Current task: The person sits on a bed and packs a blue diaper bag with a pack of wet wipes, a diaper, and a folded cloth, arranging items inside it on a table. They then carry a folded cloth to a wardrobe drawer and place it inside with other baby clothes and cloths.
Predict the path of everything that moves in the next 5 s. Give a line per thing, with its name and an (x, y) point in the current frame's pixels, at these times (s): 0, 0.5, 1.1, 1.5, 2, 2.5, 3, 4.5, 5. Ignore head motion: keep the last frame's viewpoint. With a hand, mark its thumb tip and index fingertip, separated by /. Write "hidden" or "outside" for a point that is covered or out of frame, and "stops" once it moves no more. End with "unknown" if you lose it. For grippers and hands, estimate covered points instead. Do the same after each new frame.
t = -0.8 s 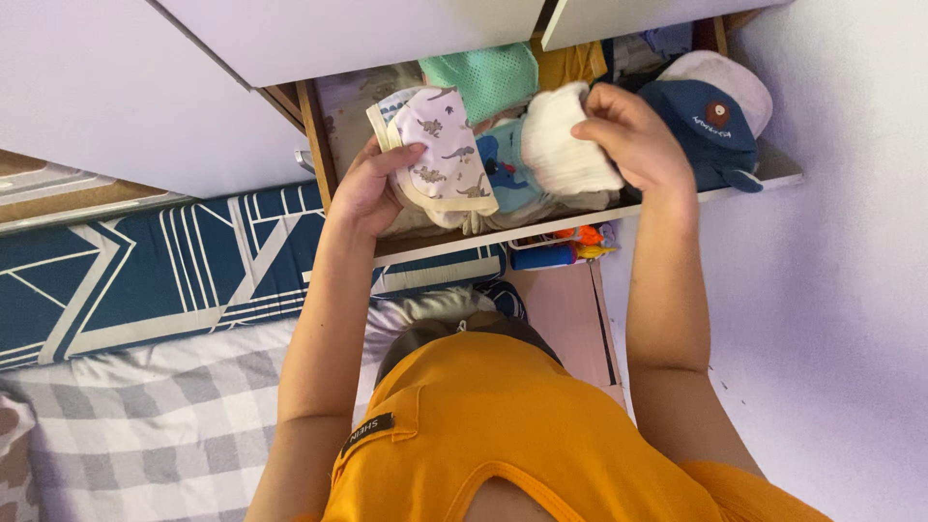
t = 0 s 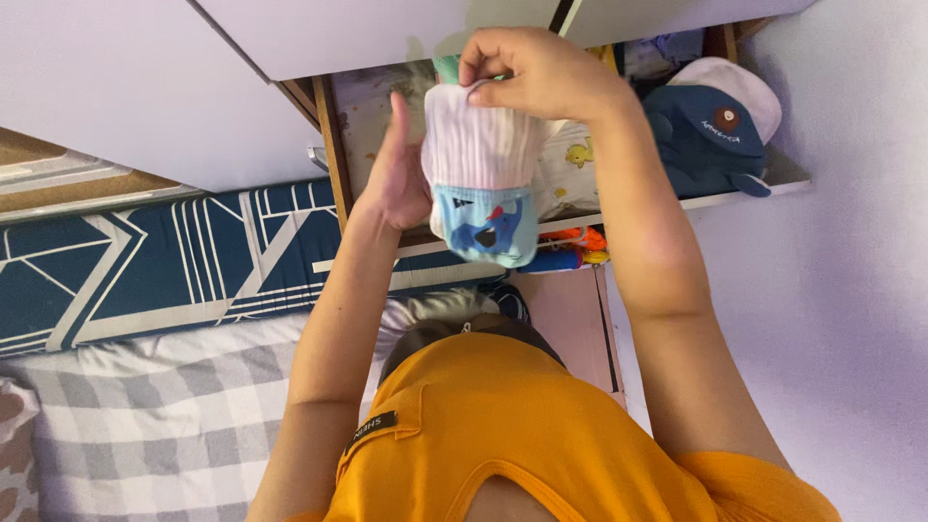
white cloth with blue cartoon panel: (481, 171) (466, 172) (432, 154) (456, 173) hidden hidden hidden hidden hidden
white cloth with yellow animal print: (568, 167) (568, 167) (551, 172) (569, 106) (447, 162) (418, 163) (439, 170) (403, 162) (403, 165)
mint green mesh cloth: (448, 70) (448, 70) (448, 70) (448, 70) (448, 70) (448, 70) (448, 70) (448, 70) (486, 81)
left hand: (413, 110)/(470, 128) (442, 154)/(454, 129) (400, 143)/(420, 122) (417, 144)/(446, 140) (385, 129)/(442, 133) (389, 154)/(408, 141) (416, 160)/(439, 147) (438, 214)/(417, 152) (465, 188)/(449, 132)
right hand: (468, 102)/(464, 80) (600, 113)/(604, 105) (587, 149)/(601, 144) (593, 81)/(615, 84) (447, 249)/(442, 231) (554, 145)/(559, 123) (485, 145)/(472, 124) (458, 179)/(433, 145) (481, 127)/(468, 117)

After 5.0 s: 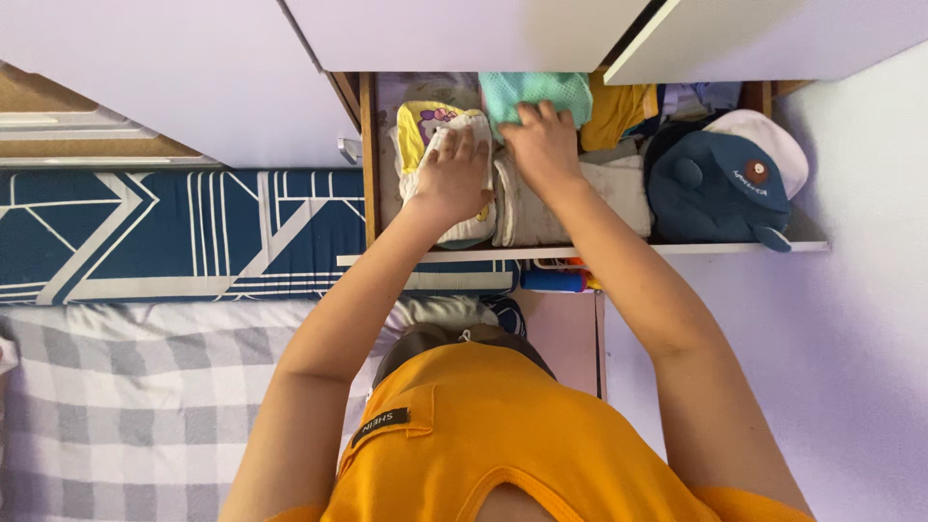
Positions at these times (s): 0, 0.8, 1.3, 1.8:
white cloth with yellow animal print: (444, 168) (427, 157) stops
mint green mesh cloth: (535, 99) (499, 142) (497, 160) (449, 178)
left hand: (489, 197)/(481, 140) (485, 140)/(500, 138) (480, 159)/(485, 118) (433, 188)/(410, 163)
right hand: (514, 141)/(502, 129) (481, 209)/(475, 192) (540, 153)/(540, 137) (475, 193)/(492, 136)

